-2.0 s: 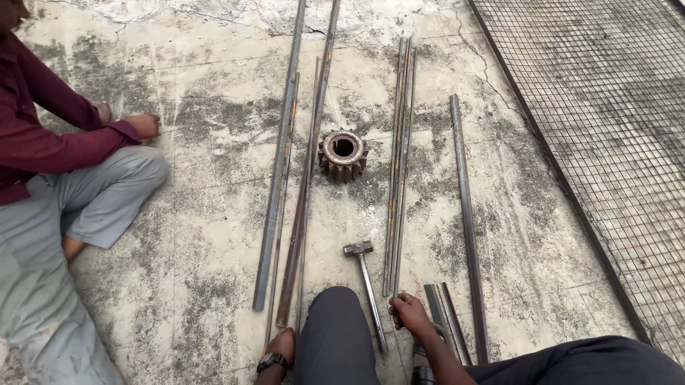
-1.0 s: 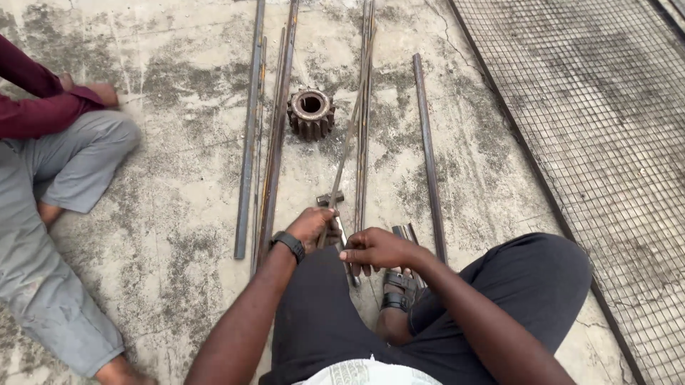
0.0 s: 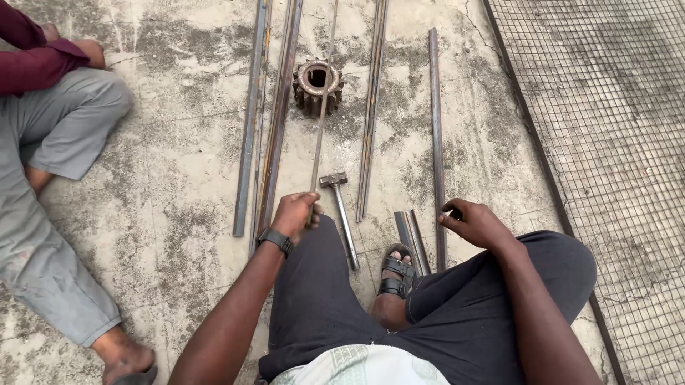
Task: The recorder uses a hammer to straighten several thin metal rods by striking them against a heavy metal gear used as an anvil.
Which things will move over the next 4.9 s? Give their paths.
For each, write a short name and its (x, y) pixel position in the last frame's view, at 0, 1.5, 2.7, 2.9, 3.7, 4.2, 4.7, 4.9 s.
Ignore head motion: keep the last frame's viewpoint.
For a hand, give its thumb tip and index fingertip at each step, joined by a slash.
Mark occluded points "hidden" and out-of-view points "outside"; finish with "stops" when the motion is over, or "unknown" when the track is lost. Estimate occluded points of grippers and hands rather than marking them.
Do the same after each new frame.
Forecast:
small steel-handled sledge hammer: (341, 209) (351, 200) (337, 57) (340, 52) (367, 186) (362, 188) (362, 168) (360, 141)
thin square metal rod: (324, 102) (325, 95) (327, 36) (323, 50) (339, 31) (350, 2) (322, 75) (323, 81)
left hand: (313, 195)/(319, 199) (307, 180)/(320, 187) (314, 113)/(313, 126) (310, 134)/(311, 148) (341, 97)/(358, 103) (354, 22)/(374, 32) (311, 173)/(318, 185) (308, 178)/(314, 191)
right hand: (437, 220)/(444, 211) (352, 220)/(346, 225) (349, 108)/(359, 88) (348, 101)/(360, 79) (365, 203)/(374, 184) (360, 208)/(370, 188) (366, 199)/(376, 186) (366, 180)/(376, 167)

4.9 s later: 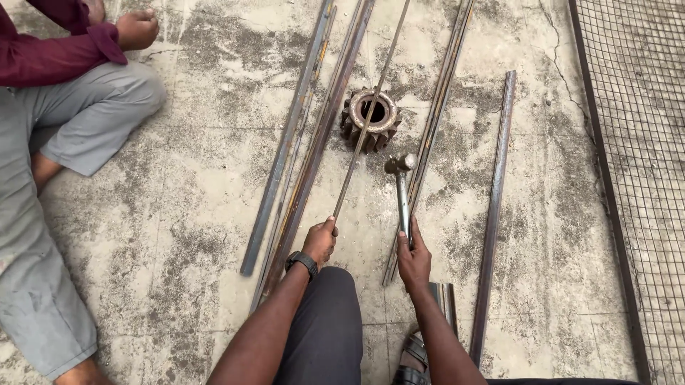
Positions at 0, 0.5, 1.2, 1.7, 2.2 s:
small steel-handled sledge hammer: (402, 195) (393, 119) (375, 253) (391, 255) (397, 254)
thin square metal rod: (372, 107) (378, 98) (437, 80) (466, 40) (459, 60)
left hand: (332, 217)/(335, 235) (338, 209)/(343, 225) (418, 152)/(451, 152) (452, 96)/(482, 102) (440, 113)/(477, 121)
right hand: (399, 235)/(414, 219) (391, 156)/(404, 138) (375, 266)/(387, 251) (391, 254)/(379, 264) (398, 265)/(382, 282)

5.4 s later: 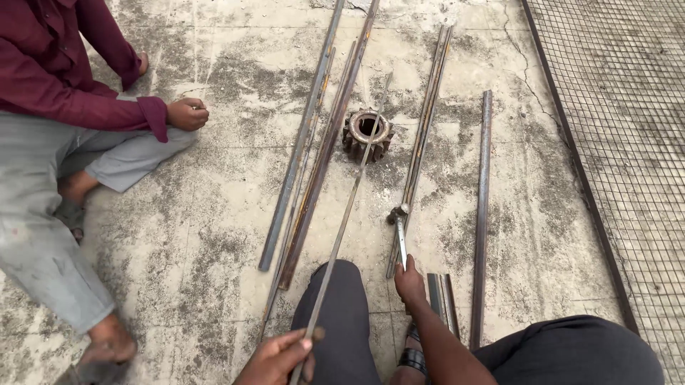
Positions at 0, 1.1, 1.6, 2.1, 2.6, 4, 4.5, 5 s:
small steel-handled sledge hammer: (400, 237) (412, 225) (417, 110) (415, 203) (411, 231) (398, 134) (400, 236) (398, 251)
thin square metal rod: (348, 209) (344, 208) (342, 206) (340, 204) (396, 152) (365, 165) (374, 169) (401, 147)
left hand: (322, 329)/(338, 329) (286, 315)/(289, 329) unknown
right hand: (399, 263)/(411, 255) (406, 256)/(424, 246) (409, 154)/(427, 136) (412, 231)/(424, 218) (409, 262)/(420, 255) (400, 168)/(404, 169) (402, 264)/(410, 269) (396, 272)/(405, 278)

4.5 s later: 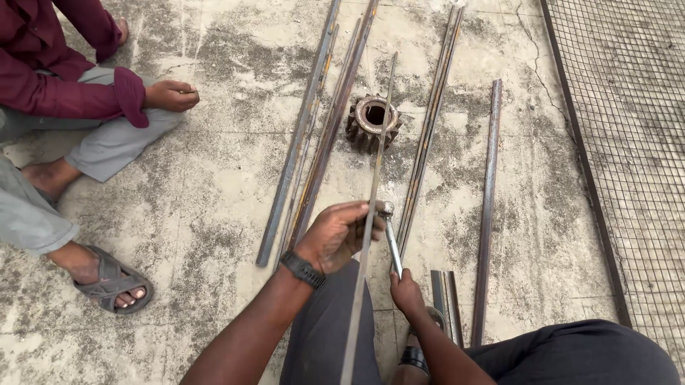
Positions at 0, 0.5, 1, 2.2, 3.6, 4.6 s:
small steel-handled sledge hammer: (392, 241) (389, 255) (394, 238) (392, 234) (398, 220) (405, 205)
thin square metal rod: (376, 182) (412, 165) (339, 196) (362, 191) (337, 202) (352, 179)
left hand: (361, 204)/(379, 208) (395, 144)/(422, 142) (299, 286)/(306, 292) (346, 219)/(359, 231) (287, 311)/(302, 320) (291, 318)/(300, 324)
right hand: (393, 270)/(401, 274) (386, 277)/(395, 283) (393, 275)/(408, 261) (395, 267)/(404, 259) (398, 254)/(397, 271) (405, 231)/(409, 249)

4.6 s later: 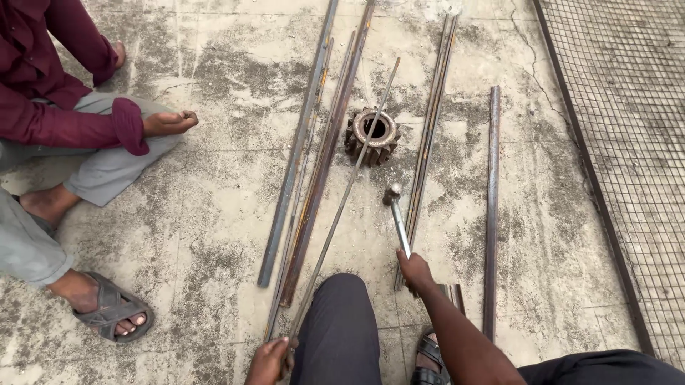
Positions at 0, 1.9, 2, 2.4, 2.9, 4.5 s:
small steel-handled sledge hammer: (399, 222) (405, 124) (413, 113) (404, 146) (409, 261) (440, 281)
thin square metal rod: (345, 198) hidden (336, 238) (345, 235) (362, 202) (459, 204)
right hand: (400, 249)/(406, 267) (408, 162)/(411, 180) (408, 151)/(410, 169) (408, 173)/(409, 193) (407, 282)/(411, 309) (428, 290)/(425, 299)

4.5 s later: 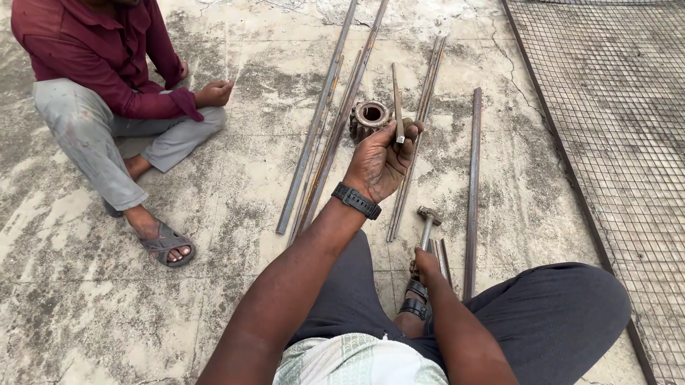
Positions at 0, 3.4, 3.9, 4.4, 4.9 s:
left hand: (392, 120)/(408, 123) (314, 268)/(307, 261) (398, 241)/(389, 235) (389, 226)/(392, 235) (406, 234)/(398, 230)
right hand: (417, 245)/(415, 253) (404, 251)/(421, 245) (415, 246)/(429, 244) (414, 264)/(427, 263) (415, 253)/(421, 258)

